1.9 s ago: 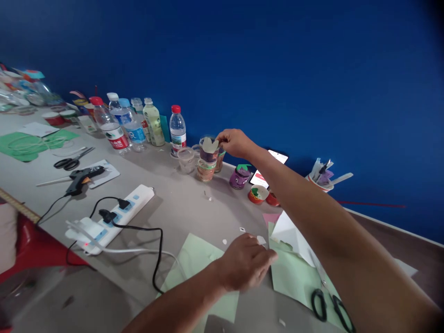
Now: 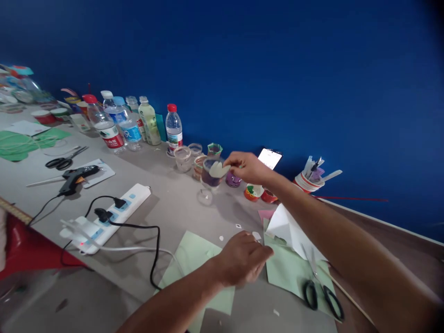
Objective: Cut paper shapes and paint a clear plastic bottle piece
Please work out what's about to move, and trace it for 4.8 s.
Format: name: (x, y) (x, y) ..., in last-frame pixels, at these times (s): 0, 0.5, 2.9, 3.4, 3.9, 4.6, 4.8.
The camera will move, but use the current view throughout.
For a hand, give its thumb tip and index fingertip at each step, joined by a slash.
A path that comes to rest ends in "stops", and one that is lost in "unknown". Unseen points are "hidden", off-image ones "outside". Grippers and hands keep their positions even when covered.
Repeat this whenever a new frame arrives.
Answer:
dark purple cup with white paper flower: (212, 173) (216, 182) stops
orange and green striped cup: (198, 166) (198, 166) (220, 160) hidden hidden (222, 163) (222, 163)
left hand: (262, 253)/(267, 257) (261, 253)/(267, 254) (261, 251)/(267, 254) (261, 251)/(268, 254) (263, 251)/(267, 255) (260, 248)/(267, 250) (258, 243)/(266, 243)
right hand: (230, 168)/(222, 170) (228, 179)/(219, 180) (232, 156)/(227, 160) unknown

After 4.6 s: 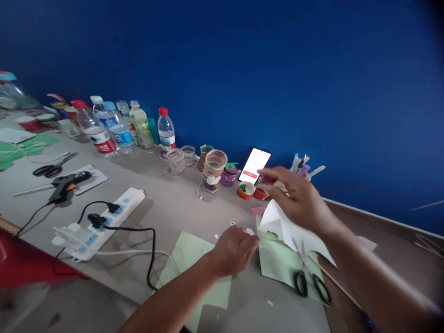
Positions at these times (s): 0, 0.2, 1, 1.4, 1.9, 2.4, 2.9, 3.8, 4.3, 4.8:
dark purple cup with white paper flower: (211, 182) (211, 182) (211, 182) (211, 181) (205, 176) stops
orange and green striped cup: (214, 164) (214, 164) (214, 164) (214, 163) (206, 157) (202, 159) (205, 158) (207, 160) stops
left hand: (252, 243)/(259, 245) (250, 238)/(258, 238) (241, 231)/(254, 225) (245, 233)/(256, 228) (245, 232)/(256, 226) (245, 232)/(255, 227) (245, 231)/(255, 226) (244, 232)/(254, 226) (242, 231)/(253, 226) (242, 232)/(250, 232)
right hand: (267, 185)/(252, 173) (292, 240)/(276, 229) (216, 196)/(221, 187) (212, 193)/(215, 188) (206, 188)/(211, 184) (204, 189)/(210, 183) (206, 189)/(211, 181) (205, 187)/(209, 183) (214, 191)/(216, 188) (226, 209)/(218, 210)

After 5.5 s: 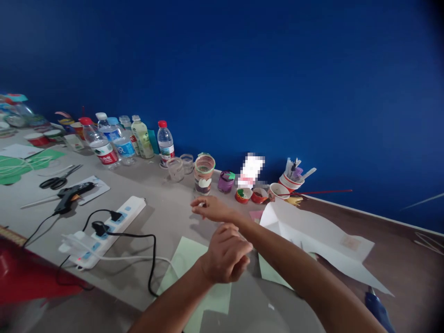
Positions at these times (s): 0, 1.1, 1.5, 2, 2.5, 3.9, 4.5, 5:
tall clear ribbed bottle piece: (176, 169) (162, 186) (200, 207) (320, 241) (343, 287) (280, 271) (267, 264) (263, 265)
short clear bottle piece: (187, 164) (171, 175) (211, 198) (228, 219) (218, 217) (181, 210) (185, 203) (185, 203)
left hand: (247, 260)/(256, 251) (232, 243)/(238, 240) (256, 277)/(265, 271) (243, 234)/(250, 235) (233, 223)/(239, 225) (194, 200)/(190, 188) (228, 212)/(228, 207) (259, 241)/(271, 251)
right hand: (192, 209)/(189, 207) (167, 184)/(162, 178) (223, 202)/(216, 199) (382, 236)/(347, 234) (423, 297)/(379, 290) (324, 287)/(304, 279) (298, 265)/(285, 264) (293, 256)/(276, 245)

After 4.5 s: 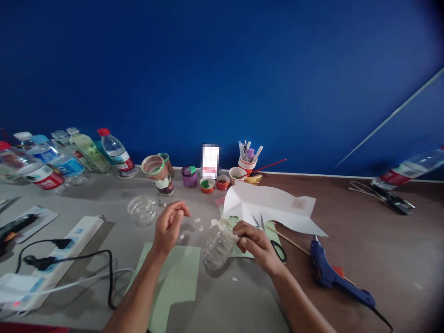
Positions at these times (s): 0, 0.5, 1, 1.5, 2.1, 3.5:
tall clear ribbed bottle piece: (219, 246) (219, 248) (218, 259) (206, 234) (188, 209) (193, 219)
left hand: (181, 209)/(184, 203) (210, 228)/(226, 233) (211, 234)/(222, 231) (189, 220)/(203, 214) (169, 203)/(184, 194) (177, 208)/(197, 205)
right hand: (241, 239)/(234, 241) (240, 232)/(229, 226) (234, 243)/(224, 218) (244, 231)/(233, 220) (245, 227)/(238, 217) (257, 163)/(258, 165)

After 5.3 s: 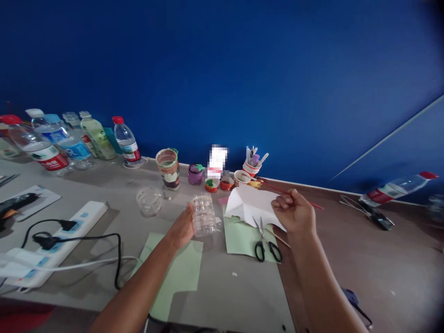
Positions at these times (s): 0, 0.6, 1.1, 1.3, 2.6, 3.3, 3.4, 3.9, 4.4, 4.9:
tall clear ribbed bottle piece: (203, 216) (205, 217) (206, 218) (206, 219) (202, 210) (202, 211) (206, 207) (220, 208) (226, 206) (215, 212)
long red paintbrush: (295, 198) (257, 206) (263, 213) (263, 212) (273, 212) (250, 219) (237, 220) (240, 220) (246, 219) (239, 222)
left hand: (190, 202)/(207, 202) (194, 203)/(210, 203) (197, 204)/(209, 205) (198, 205)/(209, 207) (191, 200)/(196, 200) (184, 195)/(198, 197) (183, 195)/(200, 197) (190, 199)/(209, 203) (175, 194)/(192, 197) (184, 205)/(206, 212)
right hand: (288, 188)/(289, 194) (268, 207)/(264, 208) (266, 210)/(264, 212) (266, 209)/(263, 213) (260, 201)/(255, 197) (236, 205)/(232, 199) (222, 218)/(226, 201) (221, 223)/(236, 200) (225, 221)/(241, 201) (221, 227)/(228, 204)

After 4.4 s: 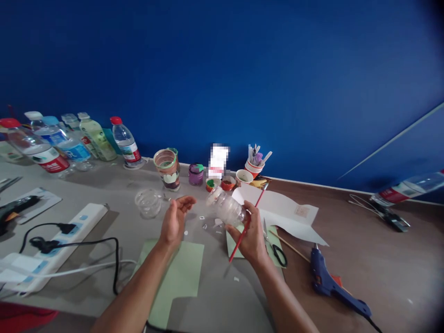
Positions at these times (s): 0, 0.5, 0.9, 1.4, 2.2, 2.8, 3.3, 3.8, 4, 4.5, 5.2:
tall clear ribbed bottle piece: (226, 208) (215, 214) (214, 210) (206, 206) stops
long red paintbrush: (248, 222) (240, 225) (258, 226) (267, 208) (247, 191) (238, 192) (235, 192) (237, 192) (240, 191) (243, 189) (238, 191)
left hand: (174, 195)/(191, 199) (182, 209)/(206, 214) (184, 208)/(207, 204) (174, 205)/(200, 201) (173, 204)/(198, 202) (177, 205)/(199, 201) (178, 205)/(200, 201) (178, 205)/(200, 201) (178, 205)/(200, 202) (180, 205)/(201, 206) (181, 205)/(201, 208)
right hand: (226, 224)/(242, 202) (222, 230)/(229, 206) (248, 217)/(243, 203) (250, 195)/(245, 191) (236, 184)/(231, 184) (229, 187)/(225, 187) (228, 188)/(224, 187) (228, 189)/(222, 188) (229, 188)/(224, 187) (232, 186)/(227, 187) (229, 189)/(224, 188)

